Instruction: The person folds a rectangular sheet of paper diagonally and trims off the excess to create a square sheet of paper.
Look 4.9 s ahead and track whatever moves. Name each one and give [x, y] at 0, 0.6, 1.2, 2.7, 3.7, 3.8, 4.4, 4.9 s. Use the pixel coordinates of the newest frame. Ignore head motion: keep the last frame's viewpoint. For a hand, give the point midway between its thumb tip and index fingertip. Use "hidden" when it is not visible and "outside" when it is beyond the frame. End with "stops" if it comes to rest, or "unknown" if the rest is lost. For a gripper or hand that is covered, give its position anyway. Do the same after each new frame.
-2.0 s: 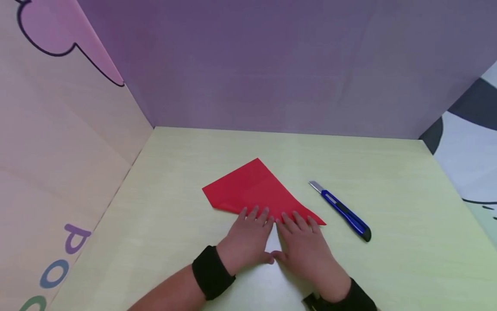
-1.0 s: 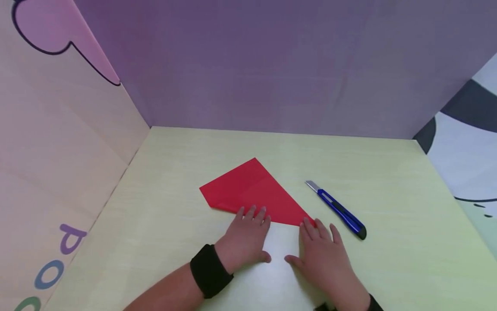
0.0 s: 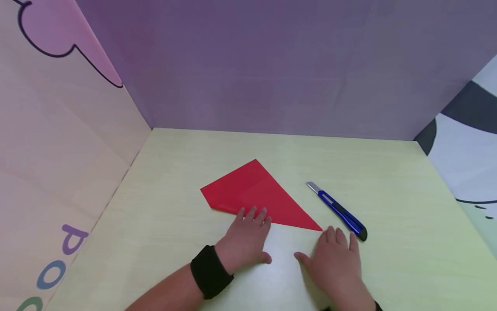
right hand: [312, 245] [281, 242] unknown

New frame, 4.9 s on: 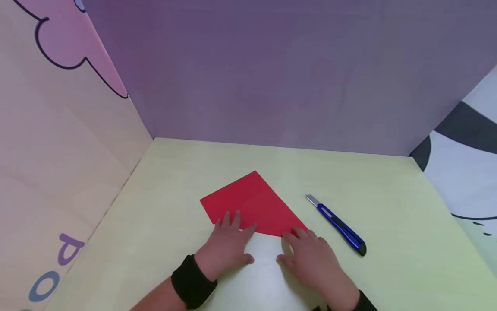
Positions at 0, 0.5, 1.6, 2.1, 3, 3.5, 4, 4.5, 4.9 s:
red sheet of paper: [256, 206] [252, 207] [258, 220] [266, 233] [266, 235] [265, 237] [265, 239] [267, 229] [282, 203]
left hand: [255, 242] [255, 244] [240, 233] [244, 242] [227, 227] [227, 230] [228, 229] [236, 215] [241, 190]
right hand: [282, 248] [291, 233] [292, 243] [294, 244] [290, 242] [287, 244] [286, 248] [297, 223] [306, 194]

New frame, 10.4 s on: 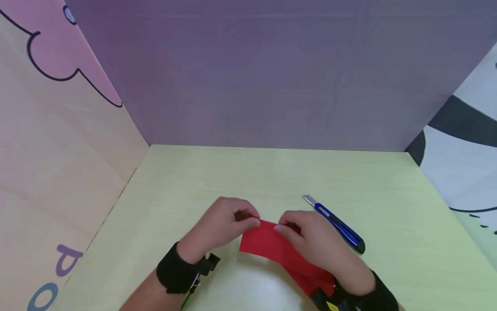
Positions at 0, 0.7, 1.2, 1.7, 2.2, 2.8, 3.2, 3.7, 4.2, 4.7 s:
red sheet of paper: [283, 252] [283, 260] [283, 251] [282, 252] [277, 252] [272, 249] [269, 243] [269, 236] [267, 230] [273, 226]
left hand: [260, 223] [270, 230] [257, 220] [262, 224] [255, 227] [256, 224] [248, 216] [241, 212] [236, 208] [229, 204]
right hand: [277, 233] [270, 233] [278, 229] [276, 230] [277, 233] [277, 230] [283, 222] [288, 215] [296, 210] [308, 204]

